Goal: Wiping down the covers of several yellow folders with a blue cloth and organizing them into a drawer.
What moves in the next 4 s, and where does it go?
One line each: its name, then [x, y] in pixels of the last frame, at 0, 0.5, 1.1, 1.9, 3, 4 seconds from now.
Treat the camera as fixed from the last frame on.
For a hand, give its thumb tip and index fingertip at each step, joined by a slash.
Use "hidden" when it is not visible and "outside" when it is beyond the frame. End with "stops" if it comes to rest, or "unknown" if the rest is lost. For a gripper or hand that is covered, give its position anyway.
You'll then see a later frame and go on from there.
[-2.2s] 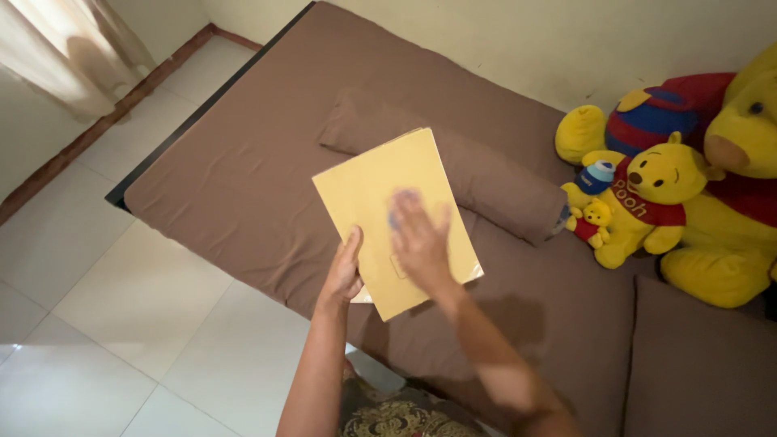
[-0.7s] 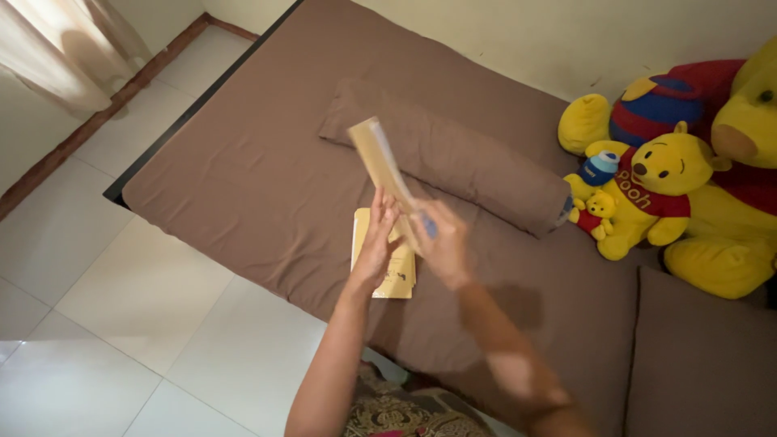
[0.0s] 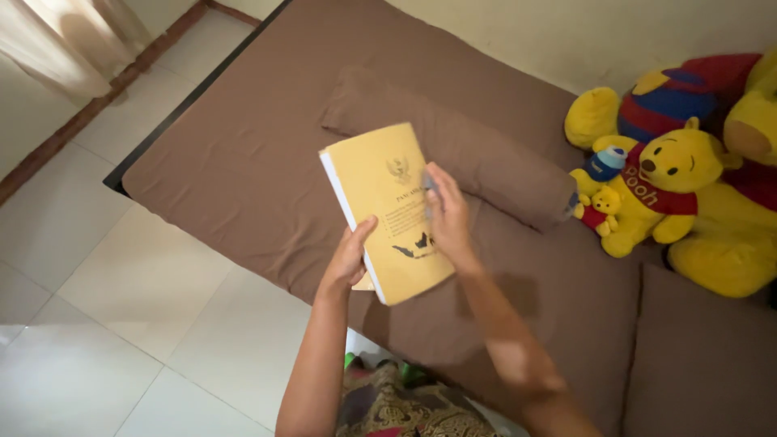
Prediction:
yellow plastic-covered folder: [391, 211] [386, 222] [389, 222] [406, 232] [408, 258] [412, 255]
small blue cloth: [429, 187] [402, 227] [393, 214] [382, 198] [413, 222] [437, 210]
left hand: [372, 217]/[386, 211] [364, 209]/[389, 204] [364, 212]/[389, 212] [379, 231]/[396, 227] [379, 256]/[398, 255] [382, 262]/[400, 248]
right hand: [430, 192]/[427, 168] [375, 239]/[400, 192] [394, 228]/[391, 209] [384, 210]/[379, 187] [408, 220]/[408, 195] [434, 213]/[439, 186]

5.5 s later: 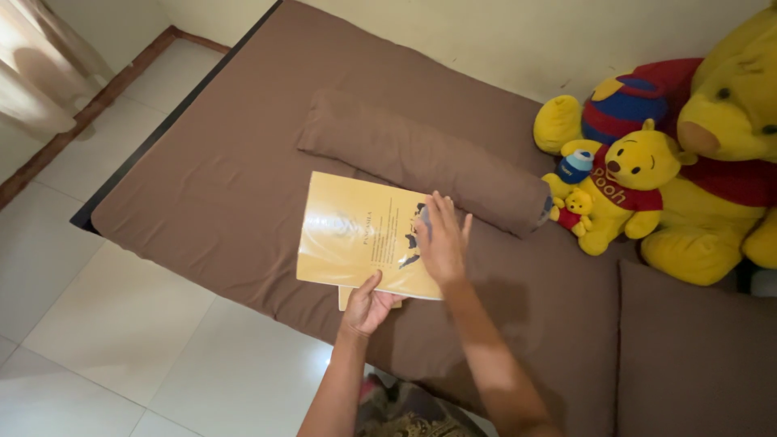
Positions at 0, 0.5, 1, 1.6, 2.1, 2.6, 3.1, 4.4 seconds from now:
yellow plastic-covered folder: [370, 235] [371, 224] [384, 221] [393, 209] [394, 220] [436, 251] [443, 258] [515, 263]
small blue cloth: [424, 220] [428, 240] [440, 245] [454, 250] [465, 247] [453, 213] [455, 213] [565, 342]
left hand: [378, 271]/[390, 253] [369, 262]/[381, 242] [371, 254]/[388, 241] [370, 237]/[358, 220] [365, 240]/[361, 221] [401, 258]/[405, 239] [407, 261]/[407, 241] [480, 270]/[482, 248]
right hand: [416, 225]/[426, 198] [424, 244]/[429, 216] [386, 279]/[380, 246] [435, 245]/[435, 231] [446, 246]/[461, 226] [435, 210]/[456, 182] [436, 212]/[461, 182] [548, 334]/[564, 316]

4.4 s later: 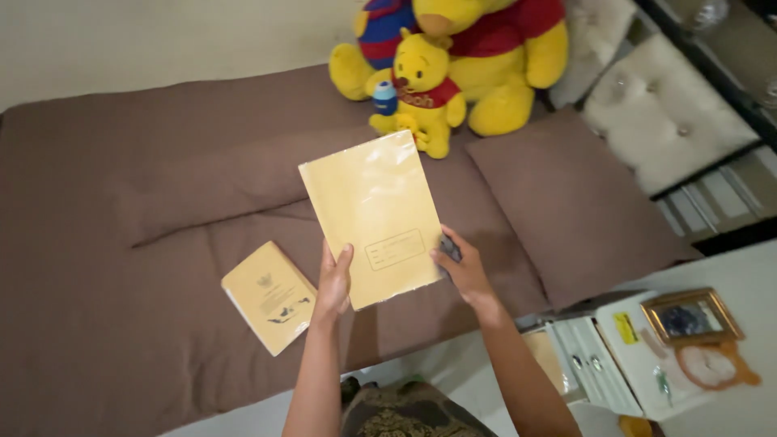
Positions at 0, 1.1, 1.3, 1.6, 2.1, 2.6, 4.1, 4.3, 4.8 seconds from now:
yellow plastic-covered folder: [373, 218] [553, 208] [595, 198] [661, 204] [752, 277] [772, 296] [719, 309] [683, 325] [634, 345]
small blue cloth: [448, 248] [547, 304] [565, 323] [554, 329] [621, 394] [674, 430] [635, 416] [618, 422] [594, 429]
left hand: [348, 245]/[341, 225] [466, 225]/[466, 208] [482, 222]/[480, 206] [514, 235]/[509, 218] [532, 223]/[561, 235] [583, 261]/[595, 257] [528, 315]/[531, 311] [514, 327]/[516, 324] [503, 346]/[503, 346]
right hand: [432, 252]/[436, 230] [538, 293]/[548, 276] [583, 307]/[580, 295] [575, 314]/[569, 303] [631, 370]/[635, 361] [671, 400]/[682, 393] [623, 405]/[631, 398] [605, 412]/[612, 405] [583, 422]/[588, 418]

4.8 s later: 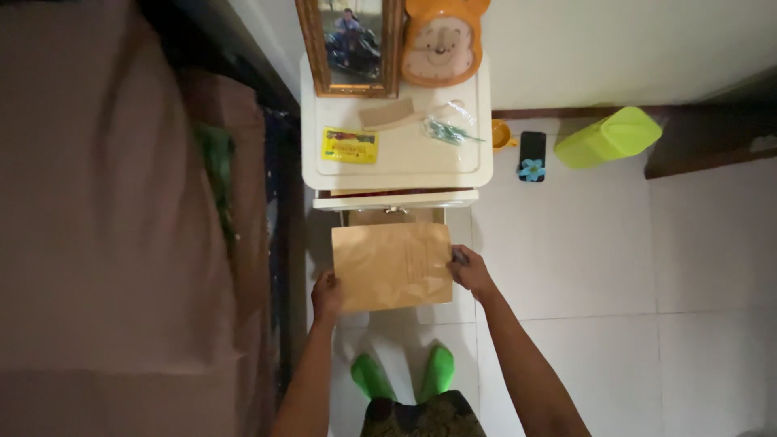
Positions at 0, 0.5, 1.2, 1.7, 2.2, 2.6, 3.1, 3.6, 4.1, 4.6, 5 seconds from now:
yellow plastic-covered folder: [392, 266] [396, 248] [392, 232] [390, 232] [396, 237] [371, 245] stops
small blue cloth: [458, 256] [451, 246] [438, 223] [431, 229] [435, 236] hidden hidden hidden hidden outside outside
left hand: [338, 276]/[339, 273] [347, 256]/[345, 247] [359, 240]/[346, 225] [368, 237]/[344, 226] [377, 244]/[355, 233] [384, 255]/[362, 236] [386, 283]/[371, 245] [383, 289]/[359, 240] [367, 352]/[333, 296] outside outside
right hand: [447, 264]/[445, 252] [443, 252]/[443, 240] [433, 229]/[438, 212] [427, 236]/[435, 211] [433, 239]/[436, 213] [415, 252]/[413, 226] [390, 274]/[390, 246] [387, 283]/[389, 238] [376, 341]/[362, 280] outside outside

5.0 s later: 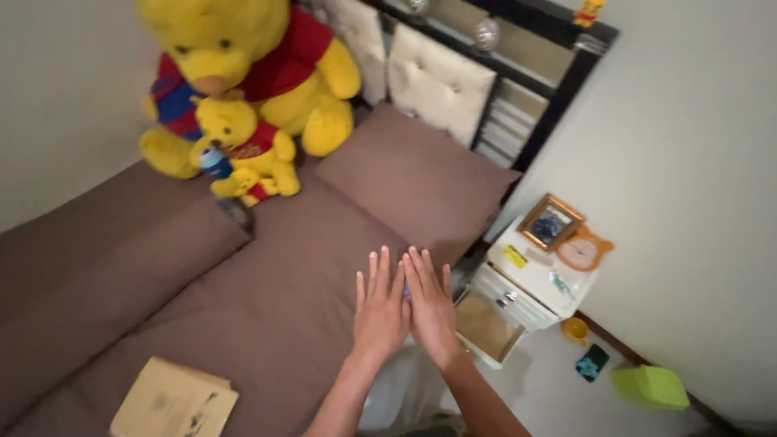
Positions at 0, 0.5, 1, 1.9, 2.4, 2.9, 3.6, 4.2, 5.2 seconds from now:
small blue cloth: [406, 291] [301, 330] [257, 359] outside outside [220, 401] [223, 385] [157, 431] outside
yellow plastic-covered folder: [174, 404] [174, 404] [174, 404] [174, 404] [174, 404] [174, 404] [184, 430] outside outside
left hand: [407, 300]/[401, 259] [305, 345]/[281, 308] [268, 368]/[224, 343] outside outside outside [196, 431]/[157, 435] outside outside
right hand: [409, 294]/[408, 258] [308, 337]/[292, 299] [266, 361]/[229, 335] outside outside/[135, 433] [221, 411]/[212, 398] [221, 406]/[217, 382] outside outside

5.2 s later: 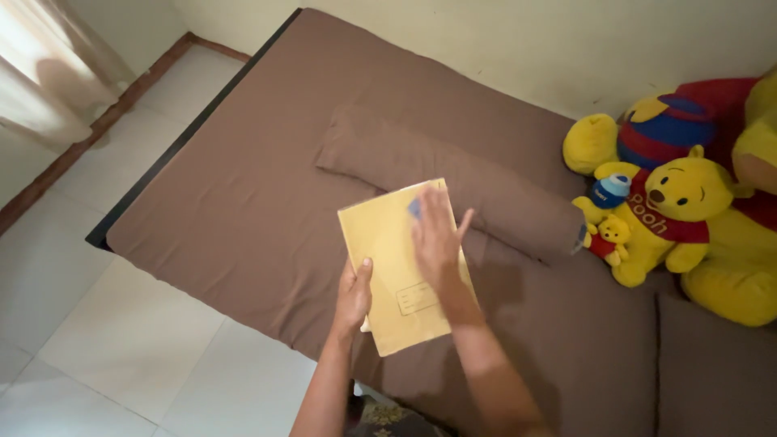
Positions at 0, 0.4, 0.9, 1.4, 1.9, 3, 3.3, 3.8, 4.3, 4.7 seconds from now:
small blue cloth: [415, 209] [381, 217] [392, 232] [381, 246] [367, 263] [416, 236] [391, 268] [360, 229] [389, 268] [378, 276]
yellow plastic-covered folder: [406, 267] [419, 270] [413, 259] [405, 255] [402, 256] [393, 263] [393, 258] [414, 269] [397, 242] [394, 230]
left hand: [367, 260]/[370, 242] [374, 264]/[377, 244] [366, 259]/[370, 240] [358, 256]/[363, 239] [337, 256]/[361, 243] [338, 259]/[357, 241] [334, 255]/[354, 239] [357, 257]/[369, 239] [335, 247]/[355, 232] [332, 239]/[350, 224]
right hand: [414, 224]/[419, 192] [386, 229]/[384, 195] [397, 249]/[391, 215] [389, 260]/[387, 227] [374, 275]/[370, 244] [413, 247]/[421, 214] [394, 280]/[398, 245] [368, 239]/[367, 204] [393, 281]/[389, 254] [381, 295]/[379, 263]

